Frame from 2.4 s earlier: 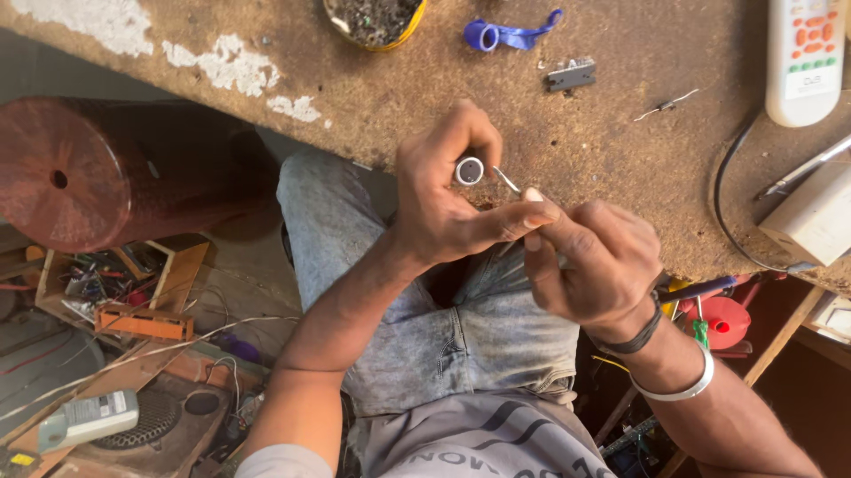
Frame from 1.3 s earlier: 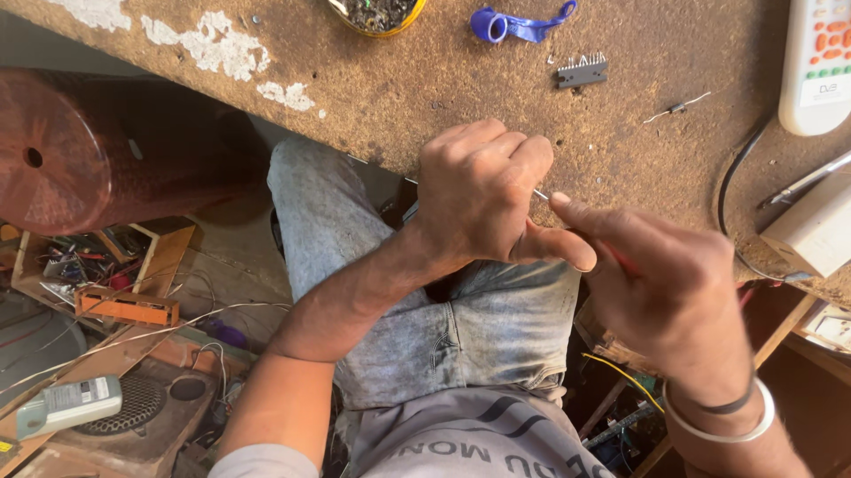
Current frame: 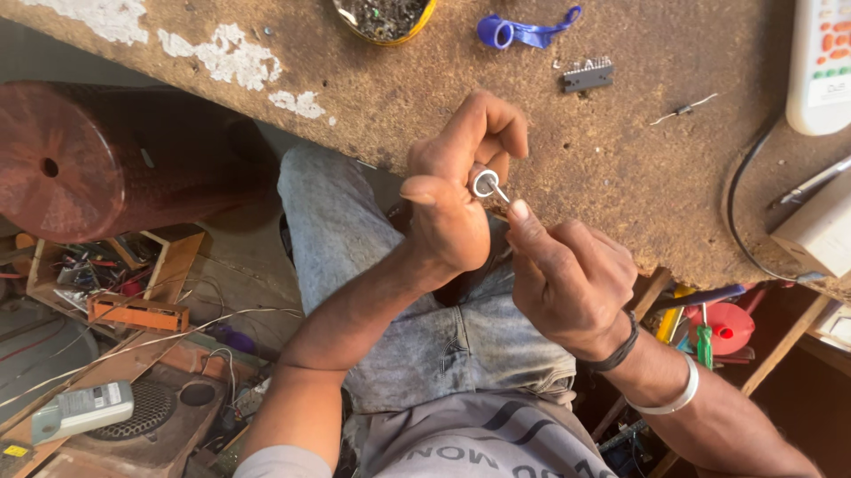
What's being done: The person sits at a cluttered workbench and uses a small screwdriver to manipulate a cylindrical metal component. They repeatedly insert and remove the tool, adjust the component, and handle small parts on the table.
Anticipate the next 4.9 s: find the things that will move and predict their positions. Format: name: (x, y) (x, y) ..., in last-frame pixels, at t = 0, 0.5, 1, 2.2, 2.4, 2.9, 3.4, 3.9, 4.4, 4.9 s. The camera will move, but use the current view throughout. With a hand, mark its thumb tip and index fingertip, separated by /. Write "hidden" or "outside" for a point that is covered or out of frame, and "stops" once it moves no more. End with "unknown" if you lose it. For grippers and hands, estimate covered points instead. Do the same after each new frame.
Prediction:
small silver metal cylinder: (483, 181) (475, 172) (474, 174) (478, 190) (483, 193) (497, 201) (507, 200) (505, 194) (502, 188) (500, 181)
small red-handled screwdriver: (507, 200) (500, 193) (500, 194) (517, 209) (520, 214) (529, 222) (535, 223) (530, 215) (526, 207) (521, 199)
left hand: (398, 197)/(510, 149) (384, 192)/(495, 140) (385, 185)/(500, 128) (406, 174)/(480, 178) (419, 184)/(479, 183) (444, 192)/(491, 192) (473, 184)/(494, 193) (525, 201)/(508, 195) (505, 183)/(504, 186) (471, 160)/(494, 180)
right hand: (515, 221)/(514, 202) (507, 220)/(509, 198) (509, 218)/(510, 196) (541, 235)/(526, 213) (546, 242)/(530, 219) (555, 248)/(537, 225) (572, 258)/(543, 226) (599, 272)/(553, 228) (568, 248)/(544, 223) (546, 229)/(533, 203)

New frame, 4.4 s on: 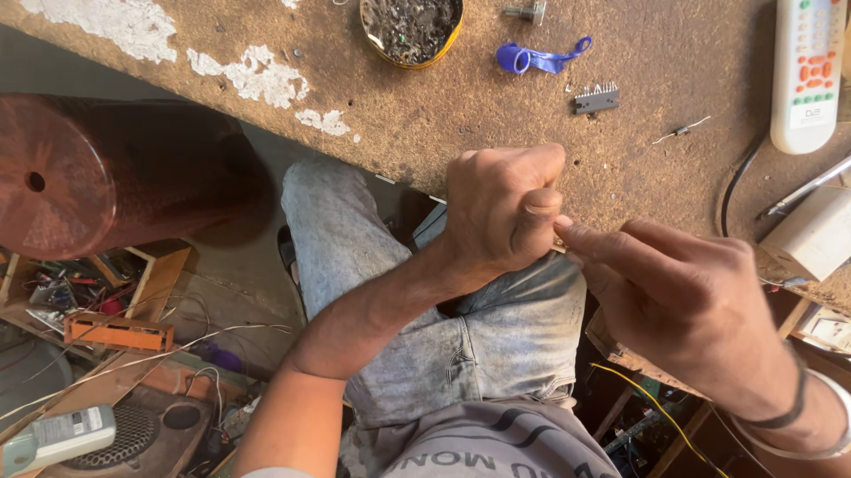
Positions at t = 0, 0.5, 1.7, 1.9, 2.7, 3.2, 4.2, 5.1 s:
small silver metal cylinder: (534, 203) (532, 197) (482, 167) (482, 162) (476, 158) (471, 160) hidden (514, 155)
small red-handled screwdriver: (547, 221) (542, 213) (503, 190) (505, 186) (498, 182) (493, 184) (581, 210) (536, 183)
left hand: (547, 200)/(525, 201) (518, 178)/(516, 195) (382, 174)/(479, 163) (386, 180)/(486, 162) (382, 152)/(483, 161) (377, 139)/(479, 170) (596, 229)/(545, 192) (484, 194)/(525, 154)
right hand: (589, 260)/(566, 236) (565, 242)/(556, 217) (513, 223)/(514, 198) (519, 217)/(517, 193) (511, 204)/(512, 184) (508, 205)/(506, 188) (606, 235)/(592, 209) (550, 206)/(551, 188)

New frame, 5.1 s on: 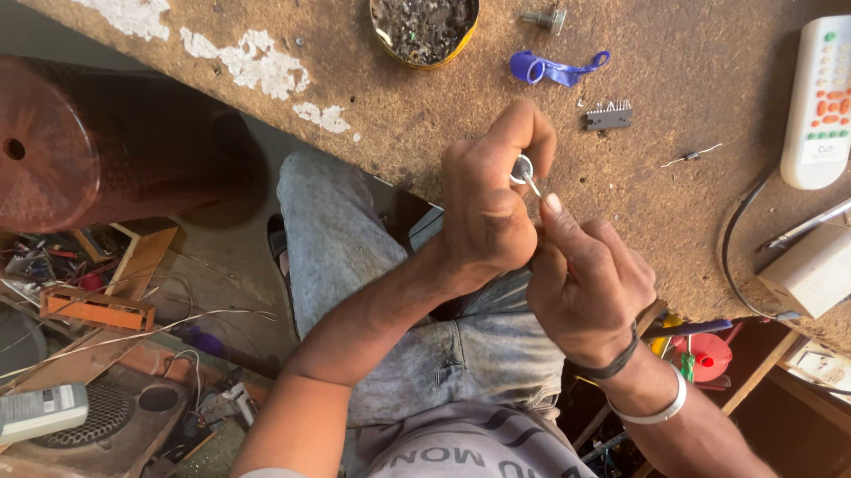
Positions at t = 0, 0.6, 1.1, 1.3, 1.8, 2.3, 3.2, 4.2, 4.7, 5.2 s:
small silver metal cylinder: (520, 169) (549, 147) (526, 163) (537, 155) (546, 117) (516, 131) (552, 153) (534, 188) (525, 205) (498, 183)
small red-handled screwdriver: (539, 195) (579, 201) (578, 208) (583, 202) (595, 184) (584, 189) (602, 211) (575, 209) (586, 236) (517, 205)
left hand: (487, 209)/(531, 166) (532, 137)/(543, 133) (519, 109)/(530, 151) (524, 118)/(529, 154) (571, 155)/(550, 87) (548, 154)/(519, 112) (574, 169)/(572, 131) (546, 135)/(524, 195) (562, 156)/(519, 200) (487, 93)/(493, 166)
right hand: (551, 219)/(553, 202) (570, 203)/(582, 175) (590, 213)/(556, 205) (603, 206)/(557, 210) (611, 192)/(562, 196) (578, 203)/(574, 175) (597, 209)/(603, 188) (602, 244)/(591, 220) (584, 252)/(570, 230) (543, 239)/(528, 208)

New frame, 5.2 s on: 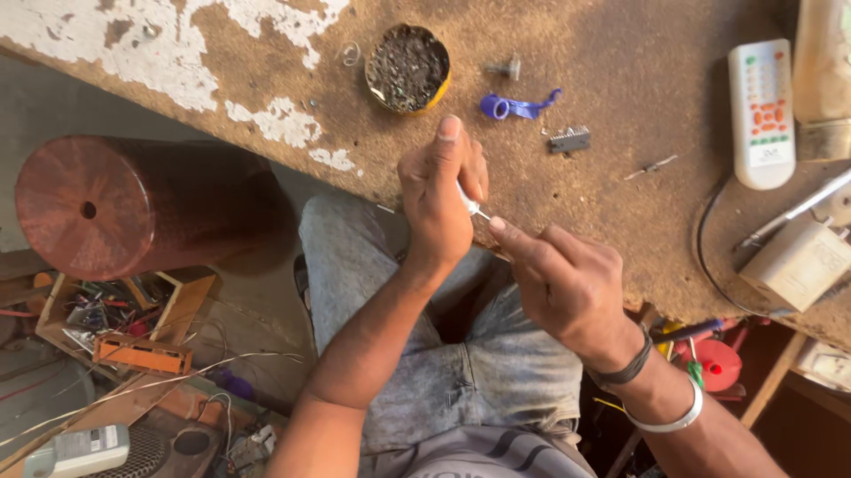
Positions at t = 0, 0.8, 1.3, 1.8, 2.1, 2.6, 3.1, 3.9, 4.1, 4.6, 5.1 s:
small silver metal cylinder: (467, 199) (449, 188) (478, 175) (467, 173) (455, 176) (452, 198) (463, 214) (486, 233) (483, 221) (531, 201) (521, 198)
small red-handled screwdriver: (488, 218) (494, 232) (512, 201) (505, 215) (493, 217) (491, 238) (514, 253) (536, 257) (539, 247) (582, 220) (584, 221)
left hand: (446, 126)/(463, 186) (428, 117)/(446, 174) (451, 127)/(480, 163) (459, 113)/(470, 174) (452, 117)/(461, 176) (464, 142)/(457, 189) (482, 161)/(470, 218) (513, 181)/(488, 232) (496, 175)/(489, 220) (537, 195)/(535, 176) (531, 218)/(544, 175)
right hand: (516, 248)/(496, 219) (512, 221)/(476, 209) (516, 215)/(522, 201) (508, 226)/(508, 220) (514, 216)/(496, 220) (497, 248)/(501, 243) (503, 252)/(521, 251) (514, 247)/(549, 245) (515, 243)/(547, 236) (571, 231)/(596, 232) (564, 213)/(586, 212)

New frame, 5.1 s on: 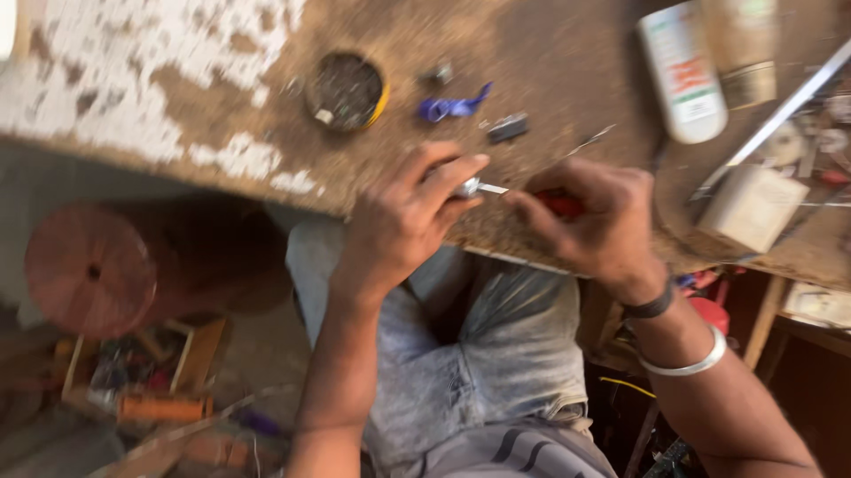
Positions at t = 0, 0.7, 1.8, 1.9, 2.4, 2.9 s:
small silver metal cylinder: (464, 187) (451, 184) (431, 204) (429, 202) (429, 214) (418, 219)
small red-handled screwdriver: (529, 198) (509, 209) (483, 225) (482, 223) (466, 218) (516, 216)
left hand: (479, 204)/(478, 162) (472, 190)/(455, 173) (443, 209)/(445, 198) (441, 210)/(444, 200) (434, 226)/(449, 219) (404, 230)/(430, 223)
right hand: (509, 194)/(530, 190) (494, 200)/(517, 205) (468, 219)/(497, 221) (468, 218)/(497, 221) (457, 221)/(483, 226) (503, 216)/(533, 219)

